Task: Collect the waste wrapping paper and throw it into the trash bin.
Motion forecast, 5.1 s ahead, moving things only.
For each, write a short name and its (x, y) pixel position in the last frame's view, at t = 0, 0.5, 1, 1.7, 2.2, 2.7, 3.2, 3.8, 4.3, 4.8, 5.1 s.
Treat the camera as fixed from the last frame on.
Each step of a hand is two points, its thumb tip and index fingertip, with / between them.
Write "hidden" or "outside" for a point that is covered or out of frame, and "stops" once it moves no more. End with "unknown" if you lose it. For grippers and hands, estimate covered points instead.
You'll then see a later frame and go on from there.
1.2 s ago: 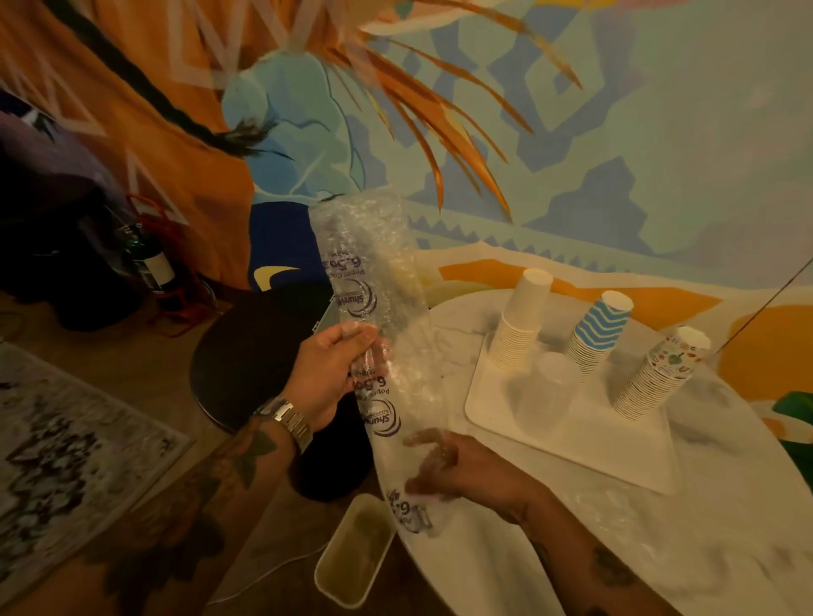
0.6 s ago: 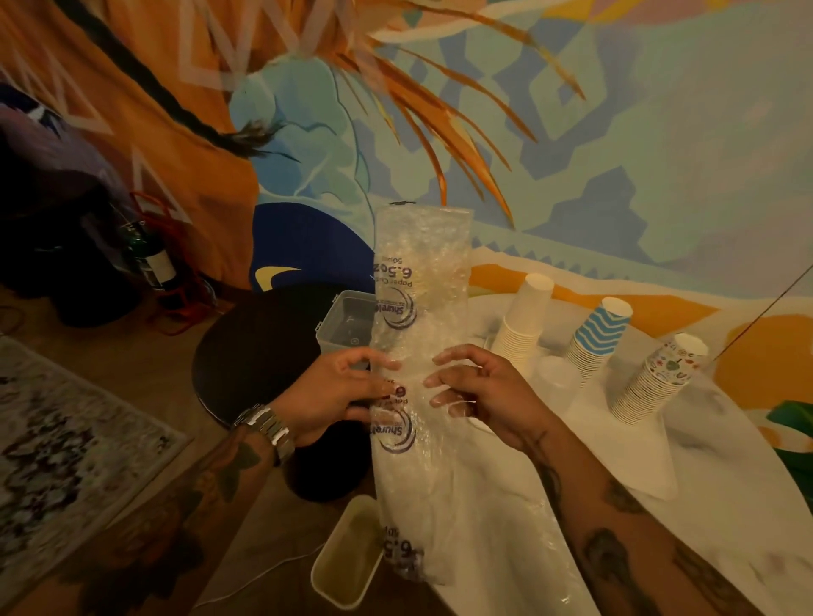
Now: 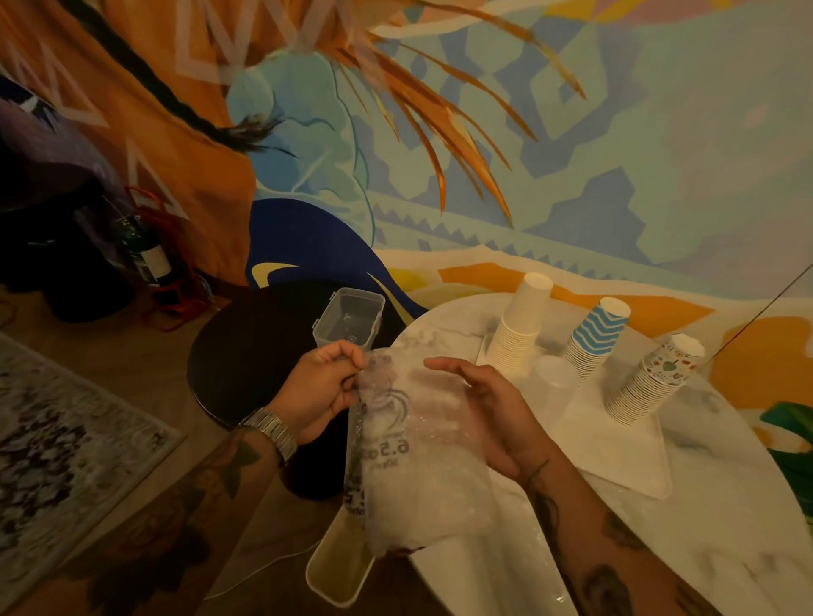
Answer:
clear plastic cup sleeve with blue print: (419, 445) (398, 432) (363, 426) (284, 494) (287, 555) (328, 557) (341, 578) stops
left hand: (359, 362)/(366, 365) (339, 347)/(359, 357) (349, 447)/(349, 426) (250, 489)/(264, 484) (273, 562)/(275, 531) (300, 580)/(297, 573) (308, 575)/(310, 552) (296, 562)/(298, 552) (286, 535)/(286, 526) (437, 539)/(436, 524) (486, 540)/(478, 513)
right hand: (458, 365)/(424, 365) (399, 425)/(417, 355) (372, 430)/(397, 384) (299, 493)/(300, 488) (298, 569)/(300, 539) (340, 561)/(338, 538) (345, 581)/(345, 555) (331, 552)/(335, 538) (293, 534)/(291, 513) (539, 534)/(530, 509) (641, 546)/(651, 524)

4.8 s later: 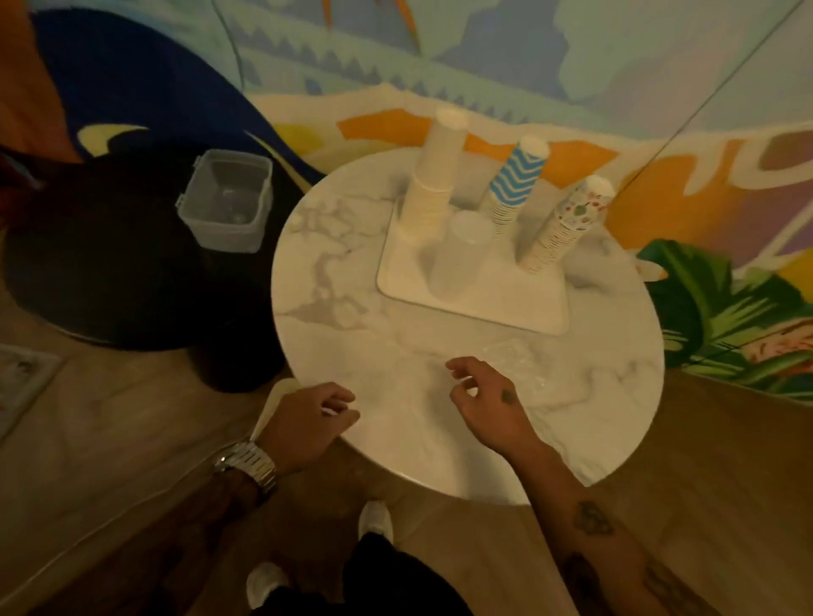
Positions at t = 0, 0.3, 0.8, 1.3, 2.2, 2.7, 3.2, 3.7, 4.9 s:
plain clear plastic wrapper: (498, 378) (498, 378) (498, 378) (479, 346) (471, 332) (461, 368) (435, 340) (320, 348) (275, 446)
left hand: (357, 413)/(355, 399) (406, 402)/(398, 379) (414, 376)/(413, 367) (457, 352)/(434, 304) (446, 335)/(450, 321) (413, 333)/(430, 332) (410, 295)/(395, 289) (295, 339)/(299, 317) (241, 453)/(244, 442)
right hand: (455, 387)/(446, 367) (542, 378)/(551, 358) (543, 362)/(555, 350) (548, 311)/(547, 301) (494, 333)/(482, 316) (505, 305)/(481, 300) (448, 345)/(466, 279) (342, 358)/(332, 321) (287, 446)/(288, 433)

